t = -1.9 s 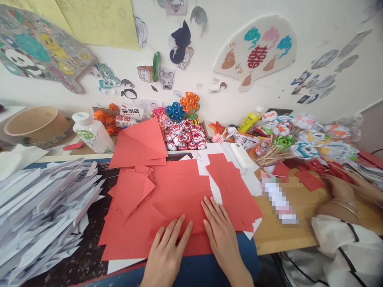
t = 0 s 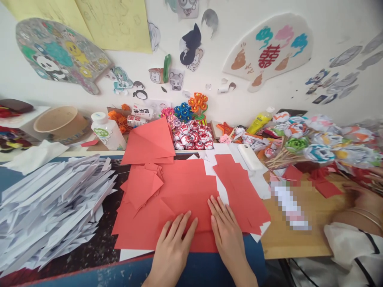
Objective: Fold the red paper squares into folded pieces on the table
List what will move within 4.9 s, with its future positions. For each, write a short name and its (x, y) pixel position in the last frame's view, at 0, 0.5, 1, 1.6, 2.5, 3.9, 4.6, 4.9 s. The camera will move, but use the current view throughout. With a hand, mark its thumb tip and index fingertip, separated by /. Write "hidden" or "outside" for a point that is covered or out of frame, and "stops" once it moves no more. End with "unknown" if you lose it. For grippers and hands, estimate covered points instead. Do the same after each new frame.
left hand: (190, 236)/(198, 220) (183, 234)/(188, 216) (183, 234)/(188, 215) (181, 234)/(186, 214) (176, 230)/(176, 210) (172, 225)/(172, 205) stops

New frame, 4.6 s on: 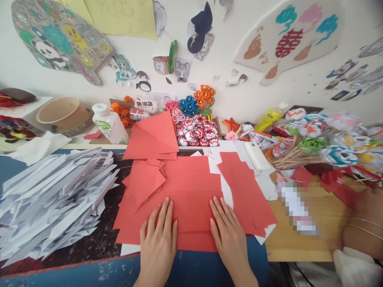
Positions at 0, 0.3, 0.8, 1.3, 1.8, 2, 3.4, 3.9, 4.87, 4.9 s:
left hand: (173, 222)/(174, 201) (172, 222)/(174, 201) (172, 223)/(173, 202) (171, 223)/(173, 202) (191, 237)/(201, 219) (199, 245)/(209, 227) (191, 221)/(197, 206) (188, 222)/(195, 207) (185, 221)/(195, 206) (185, 220)/(195, 206)

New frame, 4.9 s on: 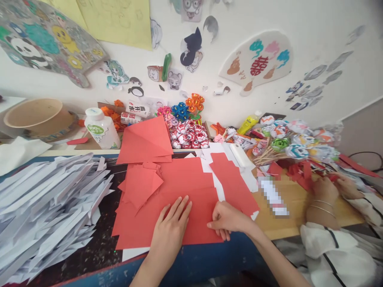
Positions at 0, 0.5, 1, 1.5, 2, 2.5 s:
creased red paper sheet: (188, 207) (191, 204) (191, 207) (195, 209) (194, 191) (190, 189)
left hand: (185, 217)/(193, 203) (186, 218)/(194, 203) (188, 219)/(195, 204) (191, 229)/(197, 221) (191, 186)/(192, 189) (185, 183)/(186, 188)
right hand: (209, 225)/(219, 236) (221, 221)/(232, 231) (225, 221)/(237, 234) (236, 226)/(229, 217) (200, 183)/(197, 186) (197, 179)/(196, 185)

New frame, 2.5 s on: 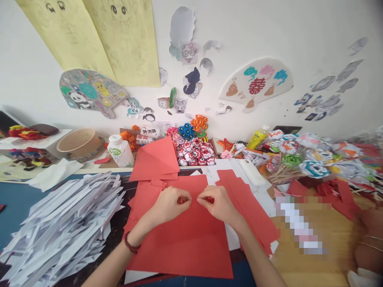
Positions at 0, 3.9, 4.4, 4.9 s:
creased red paper sheet: (191, 209) (181, 212) stops
left hand: (186, 202)/(188, 208) (181, 194)/(179, 198) (180, 194)/(179, 199) (178, 193)/(179, 196)

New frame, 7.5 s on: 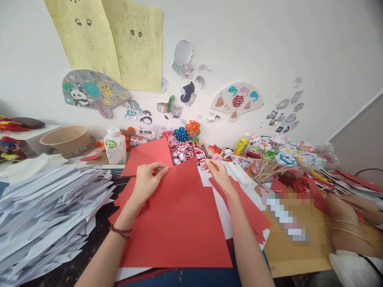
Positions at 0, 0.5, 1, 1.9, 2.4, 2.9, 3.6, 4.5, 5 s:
creased red paper sheet: (177, 187) (182, 197) (183, 211) (191, 191) (191, 190) (187, 174) (195, 173) (202, 189) (207, 198)
left hand: (167, 168)/(168, 171) (175, 180)/(176, 183) (181, 182)/(180, 188) (176, 186)/(174, 191) (172, 171)/(172, 173) (173, 169)/(174, 172) (191, 187)/(190, 168) (164, 172)/(161, 163) (175, 171)/(174, 164)
right hand: (209, 164)/(203, 162) (196, 169)/(196, 171) (191, 171)/(191, 170) (211, 162)/(211, 166) (210, 161)/(210, 164) (205, 163)/(205, 168) (195, 170)/(196, 175) unknown

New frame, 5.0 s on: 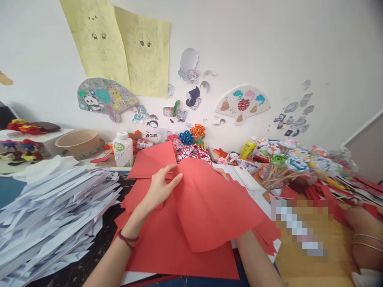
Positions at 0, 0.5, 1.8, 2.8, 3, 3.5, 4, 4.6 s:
creased red paper sheet: (212, 203) (190, 219) (181, 232) (190, 226) (194, 219) (182, 219) (187, 213) (181, 218)
left hand: (180, 174)/(179, 167) (171, 178)/(168, 183) (183, 186)/(183, 189) (176, 180)/(175, 181) (173, 178)/(170, 181) (167, 182)/(169, 178) (171, 181)/(167, 176) (167, 199)/(168, 186)

